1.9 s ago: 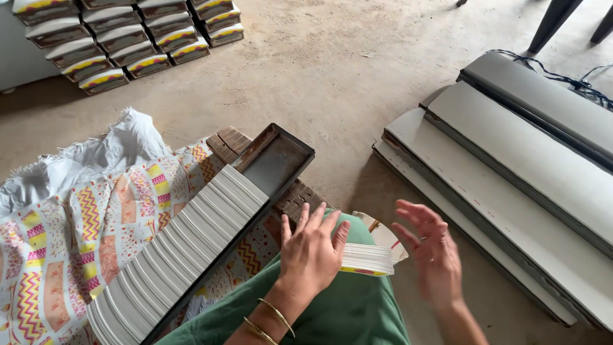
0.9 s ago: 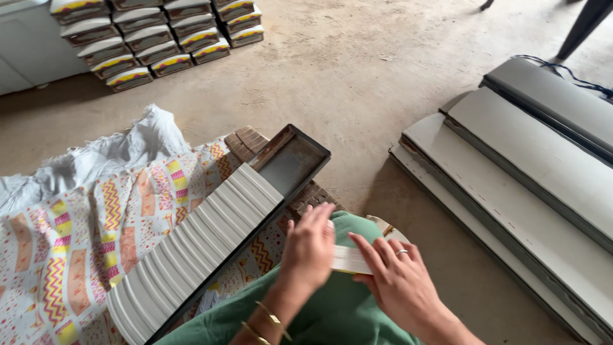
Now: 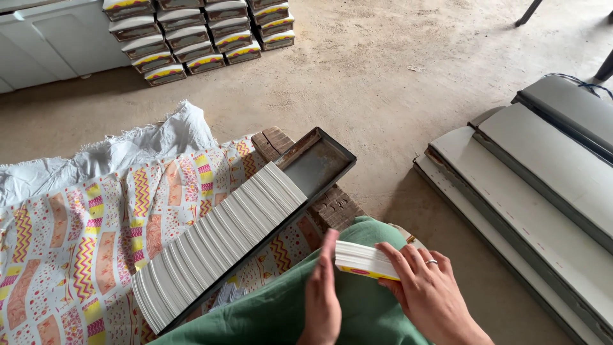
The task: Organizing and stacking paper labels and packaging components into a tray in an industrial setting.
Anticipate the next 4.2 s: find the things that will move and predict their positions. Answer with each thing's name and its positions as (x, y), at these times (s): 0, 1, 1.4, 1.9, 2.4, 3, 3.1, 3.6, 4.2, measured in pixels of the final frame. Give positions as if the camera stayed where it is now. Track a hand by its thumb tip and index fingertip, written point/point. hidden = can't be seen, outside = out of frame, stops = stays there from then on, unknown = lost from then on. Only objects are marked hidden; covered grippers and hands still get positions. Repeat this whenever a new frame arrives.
stack of yellow and white paper labels: (372, 262) (354, 265) (310, 186) (285, 171) (287, 175) (289, 168) (289, 171) (290, 174) (294, 177)
left hand: (324, 255)/(329, 230) (330, 268)/(339, 247) (266, 217)/(245, 187) (234, 244)/(222, 227) (298, 203)/(289, 178) (314, 193)/(294, 162) (310, 192)/(292, 163) (304, 191)/(278, 164) (294, 174)/(283, 152)
right hand: (383, 282)/(379, 240) (361, 282)/(368, 247) (316, 197)/(320, 188) (283, 177)/(289, 169) (302, 161)/(304, 162) (301, 161)/(300, 166) (301, 163)/(299, 168) (292, 168)/(294, 167) (294, 168)/(291, 167)

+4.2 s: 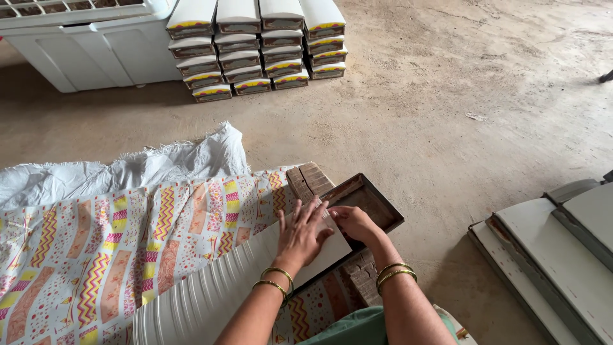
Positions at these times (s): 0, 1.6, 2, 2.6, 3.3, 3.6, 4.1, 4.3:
left hand: (333, 227)/(324, 197) outside outside outside outside unknown

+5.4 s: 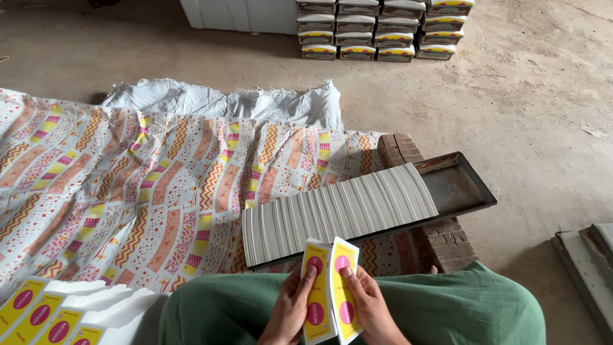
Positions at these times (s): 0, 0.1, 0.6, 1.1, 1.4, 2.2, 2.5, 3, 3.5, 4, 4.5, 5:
stack of yellow labels with pink circles: (316, 290) (312, 291) (321, 289) (307, 277) (256, 254) (369, 255) (493, 321) (518, 324) (515, 328) (549, 337) outside (512, 320)
stack of yellow labels with pink circles: (345, 288) (342, 290) (351, 288) (357, 278) (367, 269) (378, 264) (486, 334) (505, 331) (507, 336) outside outside (501, 329)
left hand: (312, 271)/(324, 268) (309, 269)/(323, 264) (315, 270)/(327, 263) (300, 267)/(296, 260) (241, 248)/(243, 234) (370, 292)/(350, 244) (432, 316)/(466, 282) (476, 286)/(459, 246) (461, 293)/(459, 264) (551, 298)/(532, 279) (547, 304)/(534, 277) (445, 273)/(470, 264)
right hand: (348, 272)/(337, 274) (348, 270)/(334, 272) (357, 269)/(342, 267) (371, 264)/(357, 259) (384, 257)/(370, 263) (386, 273)/(367, 257) outside outside/(561, 335) outside/(528, 317) outside outside/(562, 313) outside/(543, 318)

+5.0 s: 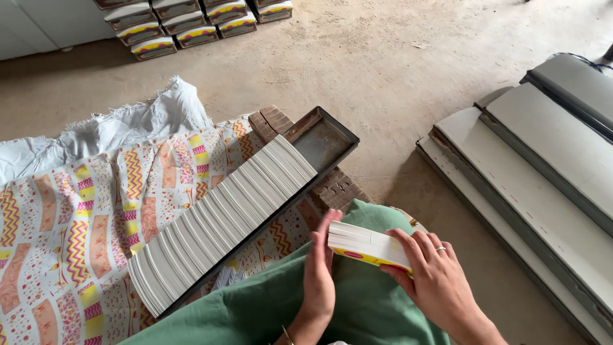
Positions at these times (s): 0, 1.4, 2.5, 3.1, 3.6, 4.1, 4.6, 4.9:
stack of yellow labels with pink circles: (372, 242) (288, 138) (301, 144) (306, 142) (305, 141) hidden hidden hidden
stack of yellow labels with pink circles: (370, 253) (285, 142) (299, 145) (304, 144) (302, 143) hidden hidden hidden
left hand: (309, 232)/(333, 210) (230, 234)/(218, 218) (318, 161)/(296, 132) (311, 155)/(283, 132) (314, 154)/(289, 126) (252, 189)/(230, 172) outside outside
right hand: (385, 268)/(392, 229) (292, 147)/(299, 140) (308, 128)/(311, 130) (313, 136)/(307, 132) (307, 129)/(307, 131) (307, 130)/(307, 129) (319, 140)/(315, 134) (307, 176)/(305, 172)

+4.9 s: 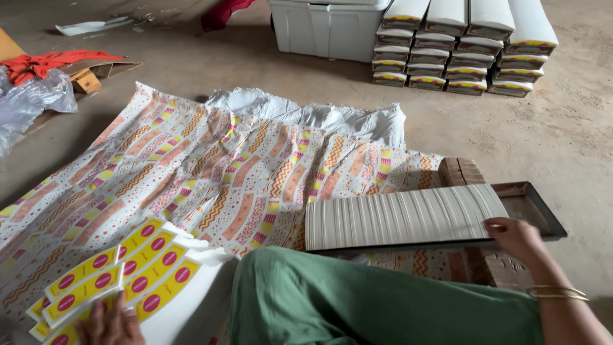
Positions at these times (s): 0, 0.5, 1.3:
left hand: (131, 307)/(120, 294) (131, 304)/(122, 291) outside/(40, 343)
right hand: (486, 227)/(484, 224) (371, 255)/(377, 240) (370, 245)/(379, 223)

